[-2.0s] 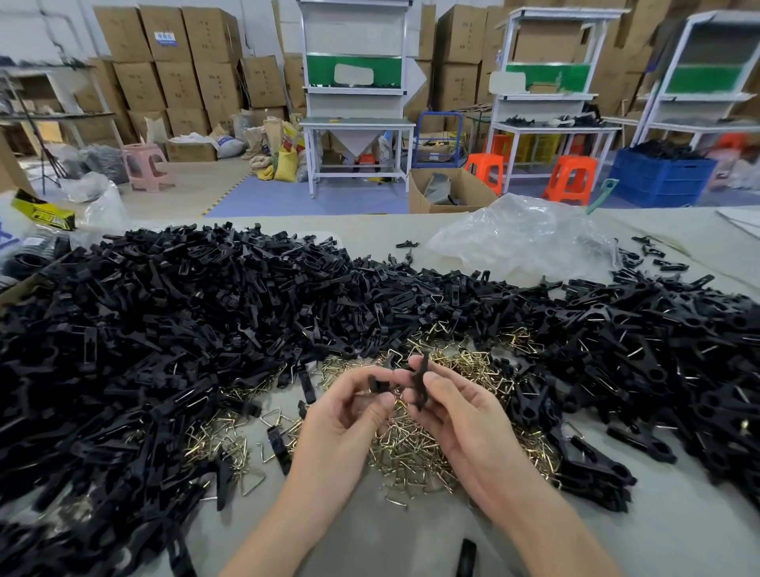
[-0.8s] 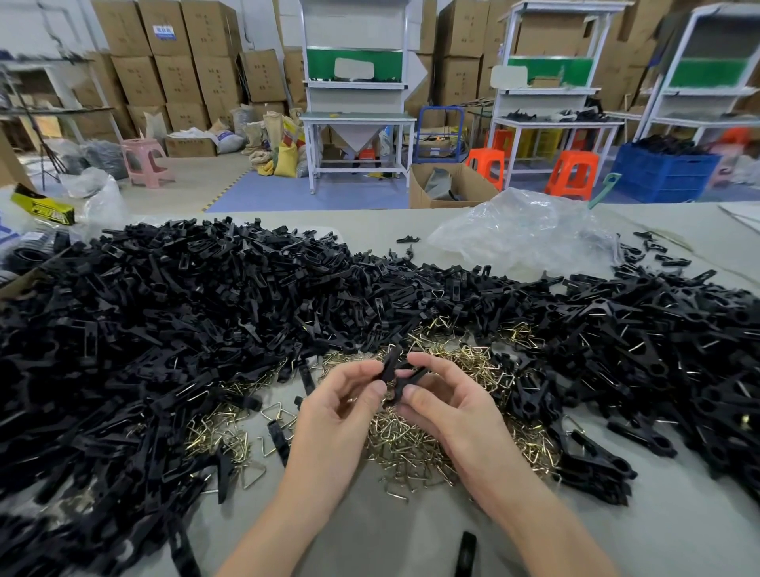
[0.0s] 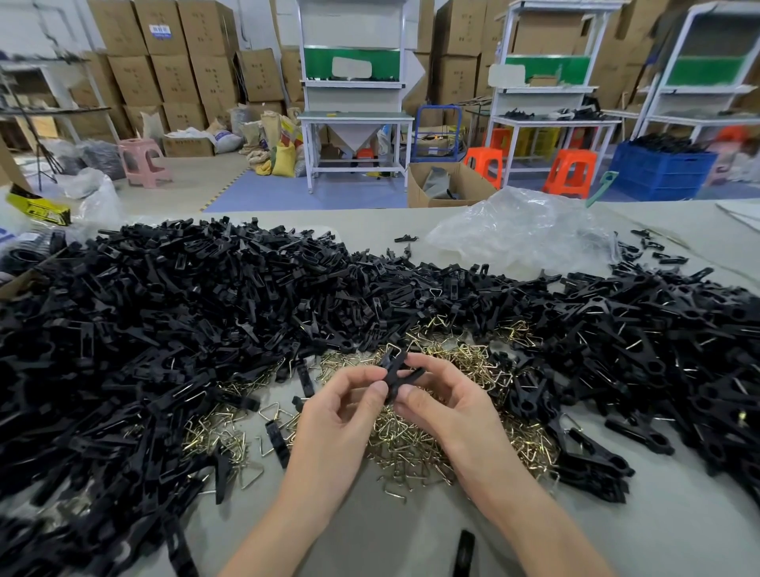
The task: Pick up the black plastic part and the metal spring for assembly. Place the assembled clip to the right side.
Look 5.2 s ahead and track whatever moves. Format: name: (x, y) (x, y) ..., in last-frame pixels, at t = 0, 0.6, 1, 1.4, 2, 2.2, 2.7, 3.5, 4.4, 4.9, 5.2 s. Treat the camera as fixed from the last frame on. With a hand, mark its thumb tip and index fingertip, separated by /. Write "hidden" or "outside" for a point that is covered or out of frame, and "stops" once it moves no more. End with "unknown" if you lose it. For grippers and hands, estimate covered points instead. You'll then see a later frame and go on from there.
black plastic clip: (398, 374) (388, 369) (376, 366) (379, 366) (379, 366) (379, 367) (379, 368) (400, 381) (439, 417) (440, 417) (419, 375)
left hand: (383, 387)/(392, 376) (381, 384)/(381, 359) (366, 381)/(365, 360) (371, 381)/(368, 359) (372, 384)/(370, 361) (372, 383)/(371, 361) (376, 386)/(376, 360) (394, 399)/(397, 366) (428, 420)/(453, 395) (412, 418)/(453, 362) (406, 400)/(415, 361)
right hand: (401, 391)/(400, 361) (422, 372)/(413, 357) (399, 414)/(403, 403) (436, 367)/(428, 358) (413, 402)/(407, 387) (419, 390)/(412, 387) (442, 361)/(435, 348) (428, 379)/(422, 367) (422, 384)/(376, 363) (419, 388)/(388, 379) (429, 350)/(374, 357)

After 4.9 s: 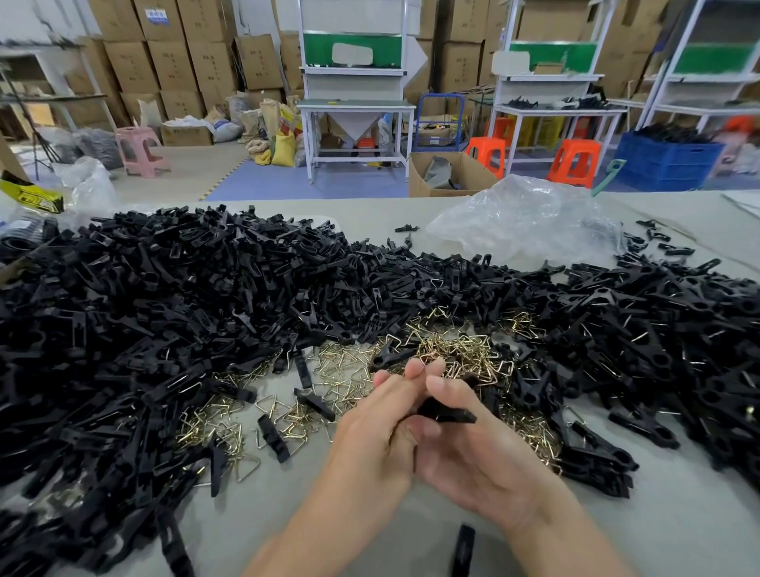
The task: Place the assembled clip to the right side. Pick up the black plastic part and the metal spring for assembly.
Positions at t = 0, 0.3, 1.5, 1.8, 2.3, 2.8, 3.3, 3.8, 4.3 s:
black plastic clip: (442, 412) (421, 368) hidden hidden hidden hidden hidden hidden hidden
black plastic clip: (315, 404) (315, 404) hidden hidden (380, 447) (421, 470) (354, 391) (365, 363) (389, 368)
black plastic clip half: (463, 551) (463, 551) (463, 551) (463, 551) (463, 551) (439, 486) (388, 374) (419, 347) (401, 367)
left hand: (413, 412)/(457, 355) (407, 393)/(417, 353) (311, 382)/(320, 378) (307, 353)/(321, 390) (426, 438)/(360, 455) (469, 470)/(417, 473) (381, 365)/(394, 377) (373, 377)/(387, 359) (384, 381)/(385, 355)
right hand: (421, 381)/(389, 372) (431, 342)/(374, 349) (398, 390)/(379, 382) (395, 392)/(378, 377) (420, 374)/(399, 360) (446, 357)/(427, 344) (389, 386)/(383, 353) (423, 360)/(409, 341) (403, 375)/(393, 360)

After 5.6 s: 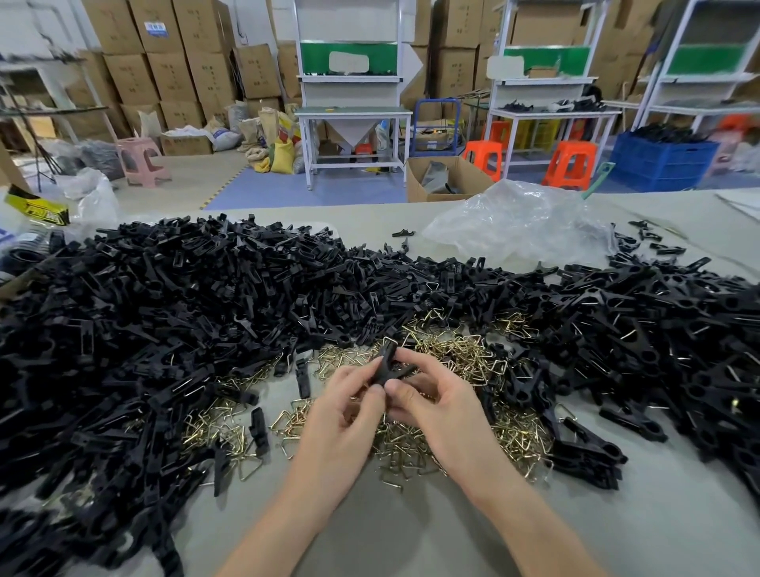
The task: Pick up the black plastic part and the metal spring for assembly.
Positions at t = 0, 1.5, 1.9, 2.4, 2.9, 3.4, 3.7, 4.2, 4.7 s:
black plastic clip: (387, 364) (377, 364) (389, 374) (386, 376) (426, 417) (427, 414) (432, 416) (420, 399) hidden
left hand: (381, 386)/(392, 354) (370, 381)/(370, 347) (382, 390)/(388, 357) (380, 392)/(386, 360) (416, 423)/(441, 393) (410, 423)/(436, 358) (412, 423)/(438, 360) (408, 413)/(424, 383) (417, 415)/(426, 389)
right hand: (386, 383)/(383, 350) (435, 354)/(429, 355) (426, 363)/(419, 366) (402, 373)/(398, 382) (407, 391)/(361, 363) (404, 387)/(375, 377) (418, 398)/(400, 383) (380, 408)/(366, 375) (404, 370)/(367, 366)

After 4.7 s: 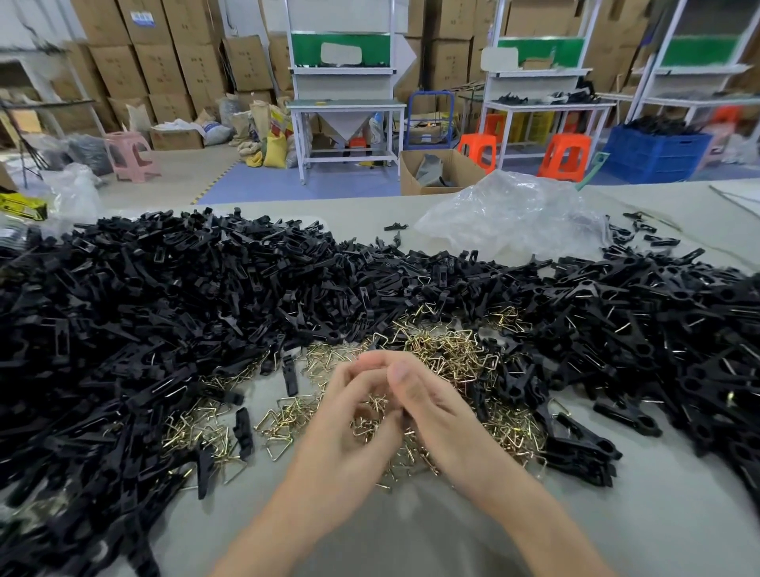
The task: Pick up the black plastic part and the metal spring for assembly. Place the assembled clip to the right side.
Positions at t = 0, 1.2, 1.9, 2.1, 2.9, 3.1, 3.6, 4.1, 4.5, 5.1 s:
black plastic clip: hidden (352, 405) (365, 415) (365, 416) (366, 397) (543, 269) hidden hidden hidden hidden
black plastic clip: (290, 375) (290, 375) (290, 375) (290, 375) (290, 375) (290, 375) (303, 373) (315, 371) (316, 370) (341, 368)
left hand: (406, 414)/(415, 387) (381, 396)/(412, 392) (415, 413)/(415, 404) (412, 415)/(417, 407) (322, 349)/(374, 358) (319, 350)/(370, 361) (320, 371)/(325, 370) (320, 393)/(312, 368) (325, 379)/(323, 363) (348, 380)/(345, 342)
right hand: (391, 368)/(354, 364) (347, 402)/(317, 401) (338, 420)/(316, 428) (343, 419)/(319, 422) (342, 411)/(333, 376) (570, 252)/(510, 249) (377, 368)/(363, 337) (369, 391)/(360, 389) (370, 391)/(359, 389) (369, 369)/(357, 368)

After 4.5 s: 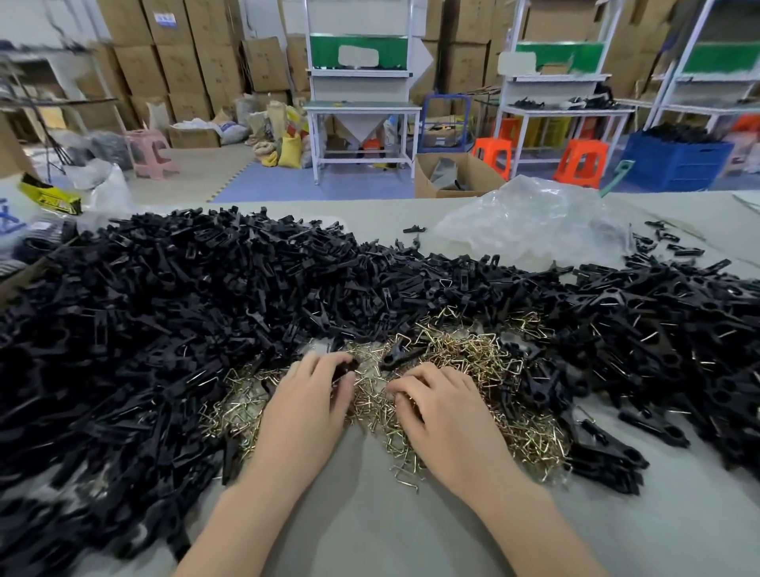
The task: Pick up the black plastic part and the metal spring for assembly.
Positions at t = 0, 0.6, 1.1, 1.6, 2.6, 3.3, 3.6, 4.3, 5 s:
black plastic clip: (346, 368) (376, 366) (363, 358) (358, 368) (370, 354) (400, 366) (402, 368) (408, 393) (363, 367)
left hand: (352, 377)/(350, 361) (379, 379)/(376, 341) (363, 369)/(381, 340) (355, 357)/(383, 363) (380, 365)/(387, 353) (388, 376)/(401, 361) (392, 380)/(405, 368) (400, 399)/(405, 370) (360, 374)/(356, 362)
right hand: (397, 390)/(385, 388) (401, 368)/(387, 367) (441, 349)/(421, 366) (427, 360)/(415, 340) (412, 373)/(411, 340) (404, 382)/(399, 347) (407, 383)/(403, 349) (412, 379)/(410, 336) (422, 397)/(420, 397)

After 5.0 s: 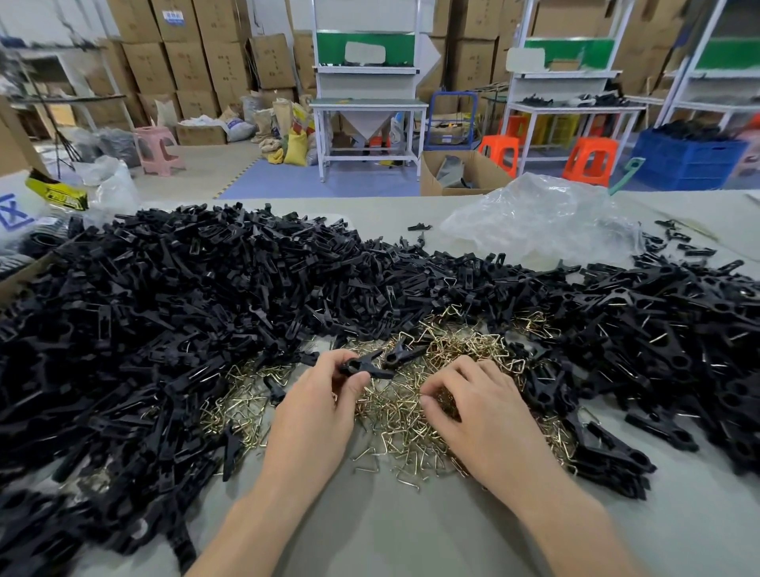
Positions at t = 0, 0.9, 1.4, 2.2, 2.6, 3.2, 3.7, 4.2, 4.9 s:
black plastic clip: (365, 365) (389, 364) (403, 370) (414, 384) (441, 407) (398, 418) (390, 458) (400, 470) (385, 436)
left hand: (362, 372)/(357, 360) (386, 381)/(384, 360) (397, 389)/(401, 368) (410, 390)/(418, 368) (438, 418)/(457, 398) (393, 361)/(458, 414) (444, 411)/(465, 424) (455, 427)/(466, 437) (429, 385)/(436, 425)
right hand: (424, 396)/(422, 396) (461, 350)/(446, 340) (431, 364)/(418, 362) (427, 384)/(409, 351) (428, 368)/(387, 361) (373, 418)/(360, 405) (383, 437)/(368, 420) (395, 459)/(389, 436) (365, 419)/(356, 381)

